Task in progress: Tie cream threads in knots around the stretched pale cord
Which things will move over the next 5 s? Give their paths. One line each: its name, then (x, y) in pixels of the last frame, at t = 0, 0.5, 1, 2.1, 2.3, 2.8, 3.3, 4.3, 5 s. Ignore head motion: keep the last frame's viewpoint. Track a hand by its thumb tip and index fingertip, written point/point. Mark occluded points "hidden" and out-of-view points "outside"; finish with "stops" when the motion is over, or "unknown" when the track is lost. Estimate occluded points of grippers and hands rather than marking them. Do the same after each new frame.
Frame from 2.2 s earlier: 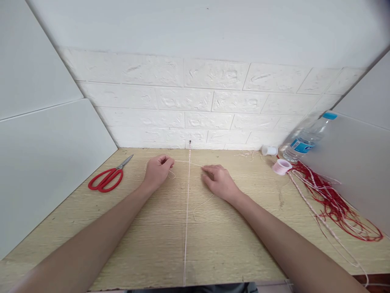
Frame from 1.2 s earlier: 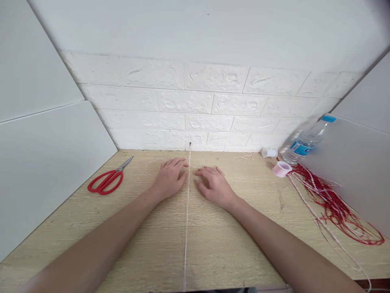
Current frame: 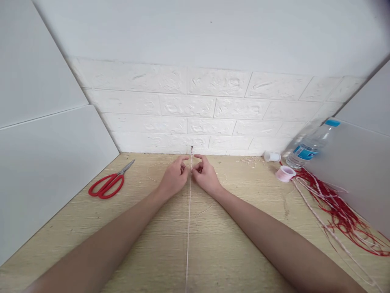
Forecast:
left hand: (187, 168)/(190, 159) (189, 165)/(187, 170) (187, 163)/(187, 162) (188, 170)/(193, 172) (184, 166)/(190, 167) (192, 168)/(193, 168) (190, 166)/(190, 169) (188, 169)/(187, 175) (187, 169)/(186, 175)
right hand: (196, 171)/(195, 157) (195, 171)/(194, 158) (195, 171)/(193, 163) (197, 169)/(190, 165) (197, 168)/(192, 167) (196, 167)/(194, 164) (197, 166)/(196, 167) (197, 166)/(197, 170) (199, 167)/(199, 169)

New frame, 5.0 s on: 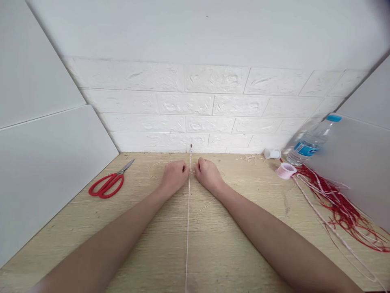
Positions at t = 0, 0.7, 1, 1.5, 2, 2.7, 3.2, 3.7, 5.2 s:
thin cream thread: (191, 170) (195, 171) (207, 176) (216, 164) (205, 177) (197, 183) (195, 186) (202, 176) (202, 170)
left hand: (186, 168)/(185, 174) (187, 168)/(186, 172) (186, 168)/(185, 172) (183, 167)/(182, 170) (184, 170)/(182, 177) (197, 170)/(198, 174) (192, 167)/(195, 172) (187, 165)/(188, 167) (184, 173)/(187, 171)
right hand: (199, 165)/(198, 168) (204, 163)/(204, 158) (230, 164)/(230, 160) (251, 153)/(250, 152) (217, 175)/(211, 171) (201, 191)/(193, 179) (206, 184)/(201, 180) (218, 172)/(212, 171) (223, 182)/(221, 181)

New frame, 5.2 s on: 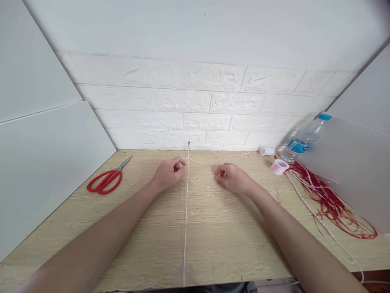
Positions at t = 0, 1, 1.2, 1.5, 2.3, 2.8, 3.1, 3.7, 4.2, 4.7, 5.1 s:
thin cream thread: (199, 167) (199, 164) (195, 169) (192, 181) (191, 178) (189, 177) (189, 180) (189, 180) (189, 179) (185, 173) (182, 179)
left hand: (182, 169)/(185, 168) (186, 178)/(184, 180) (186, 176)/(183, 180) (186, 172)/(185, 179) (187, 172)/(185, 177) (187, 175)/(181, 180) (187, 182)/(187, 179) (189, 183)/(187, 184) (188, 176)/(185, 179) (174, 154)/(172, 159) (173, 155)/(170, 158)
right hand: (219, 178)/(217, 177) (217, 166)/(214, 163) (208, 177)/(203, 170) (202, 189)/(193, 175) (201, 192)/(191, 176) (199, 190)/(191, 177) (198, 188)/(191, 178) (197, 187)/(190, 179) (198, 188)/(190, 179) (199, 186)/(191, 180) (200, 186)/(192, 181)

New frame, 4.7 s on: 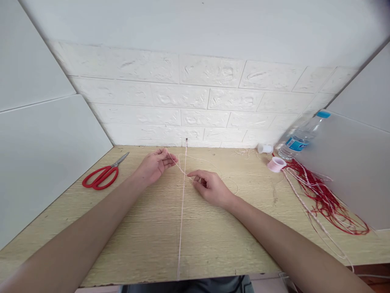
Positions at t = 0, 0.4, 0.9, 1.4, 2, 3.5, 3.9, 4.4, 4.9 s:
left hand: (170, 151)/(169, 156) (169, 152)/(166, 154) (181, 178)/(173, 180) (176, 177)/(168, 182) (160, 146)/(158, 153) (180, 172)/(176, 172) (183, 176)/(175, 178) (182, 173)/(174, 178) (181, 173)/(172, 178)
right hand: (196, 183)/(188, 177) (197, 182)/(189, 177) (197, 181)/(190, 177) (197, 181)/(191, 178) (198, 180)/(191, 174) (198, 181)/(200, 183) (197, 186)/(198, 186) (197, 195)/(198, 195) (198, 195)/(200, 194)

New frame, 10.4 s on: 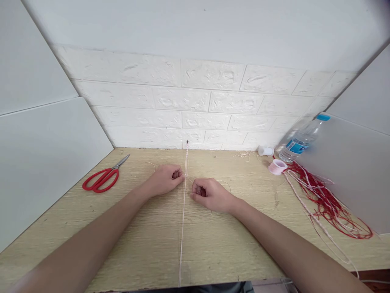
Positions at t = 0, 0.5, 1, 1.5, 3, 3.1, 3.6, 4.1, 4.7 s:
right hand: (196, 197)/(196, 198) (196, 197)/(196, 198) (195, 197)/(197, 198) (195, 197)/(196, 198) (195, 199)/(197, 200) (195, 198)/(197, 200) (195, 198)/(197, 200) (195, 196)/(198, 198) (199, 183)/(199, 182)

